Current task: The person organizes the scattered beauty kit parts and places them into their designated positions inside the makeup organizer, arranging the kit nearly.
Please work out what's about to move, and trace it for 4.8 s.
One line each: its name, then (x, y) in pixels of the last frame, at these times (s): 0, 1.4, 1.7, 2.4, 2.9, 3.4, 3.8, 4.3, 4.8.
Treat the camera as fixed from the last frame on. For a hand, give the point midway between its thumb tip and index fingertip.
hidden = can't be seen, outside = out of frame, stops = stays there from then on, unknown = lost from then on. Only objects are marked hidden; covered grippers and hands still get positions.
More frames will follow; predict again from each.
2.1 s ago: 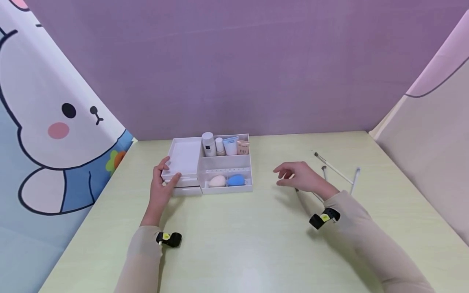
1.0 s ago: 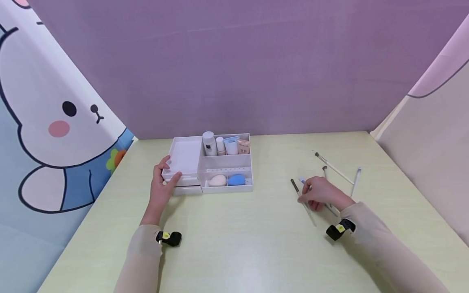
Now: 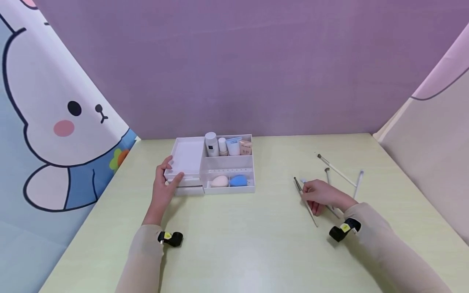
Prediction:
cream makeup brush with slim black tip: (306, 202) (269, 184) (259, 182) (240, 176) (224, 174) (206, 165) (194, 154) (189, 149) (185, 149)
right hand: (302, 198) (266, 183) (256, 180) (236, 175) (220, 172) (202, 164) (190, 153) (187, 144) (181, 149)

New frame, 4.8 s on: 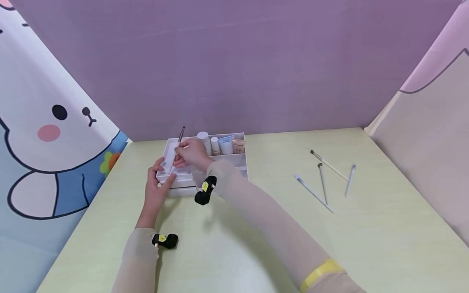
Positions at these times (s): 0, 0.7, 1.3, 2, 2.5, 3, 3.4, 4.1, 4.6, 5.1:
cream makeup brush with slim black tip: (177, 150) (169, 160) stops
right hand: (173, 150) (172, 152) (184, 151) (220, 159) (261, 163) (293, 170) (304, 182) (304, 190) stops

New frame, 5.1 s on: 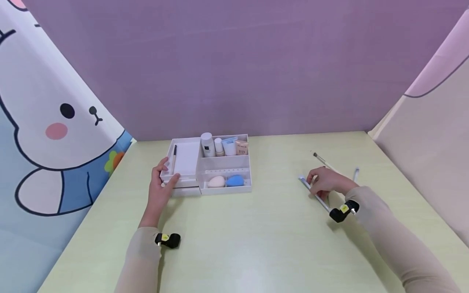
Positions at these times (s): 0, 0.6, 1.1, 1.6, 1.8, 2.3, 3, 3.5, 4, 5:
long pale blue makeup brush: (317, 197) (306, 193) (295, 189) (281, 183) (275, 181) (261, 178) (243, 177) (231, 174) (217, 172) (190, 160)
right hand: (309, 191) (299, 184) (289, 181) (274, 175) (268, 172) (255, 169) (236, 168) (225, 165) (211, 165) (186, 151)

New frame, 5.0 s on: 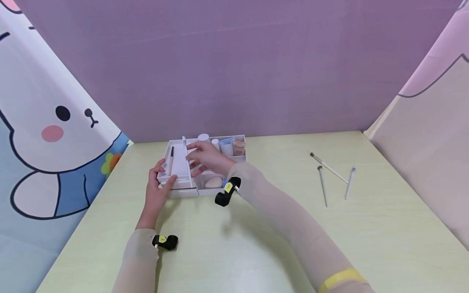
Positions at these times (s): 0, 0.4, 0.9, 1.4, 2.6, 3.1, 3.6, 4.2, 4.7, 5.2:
long pale blue makeup brush: (188, 161) (184, 148) (183, 151) (178, 159) stops
right hand: (184, 153) (182, 140) (182, 144) (180, 150) (190, 149) (213, 151) (242, 157) (275, 163) (295, 164) (314, 170)

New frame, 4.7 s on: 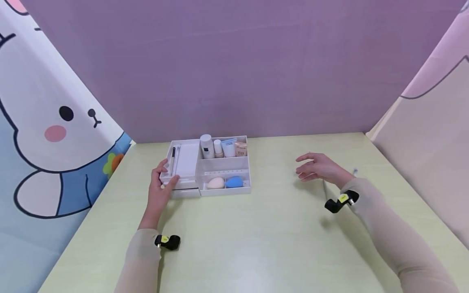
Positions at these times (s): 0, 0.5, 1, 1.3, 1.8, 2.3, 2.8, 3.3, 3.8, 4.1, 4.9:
pale gray makeup brush with round brown bristles: (325, 189) (325, 189) (325, 189) (325, 188) (326, 188) (326, 188) (322, 188) (303, 183) (292, 181) (286, 177) (265, 174)
right hand: (297, 165) (316, 171) (322, 178) (322, 178) (321, 180) (320, 181) (314, 179) (299, 176) (286, 173) (281, 169) (261, 164)

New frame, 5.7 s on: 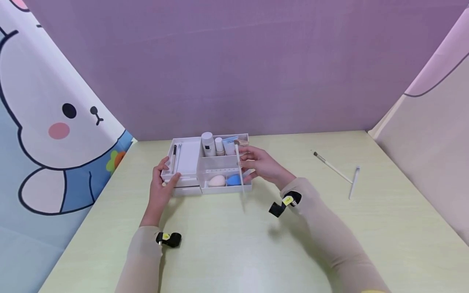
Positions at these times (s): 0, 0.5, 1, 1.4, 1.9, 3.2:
pale gray makeup brush with round brown bristles: (240, 168) (219, 165) (201, 162) (193, 157) (189, 145) (188, 159)
right hand: (237, 156) (216, 152) (198, 149) (191, 145) (188, 134) (187, 145)

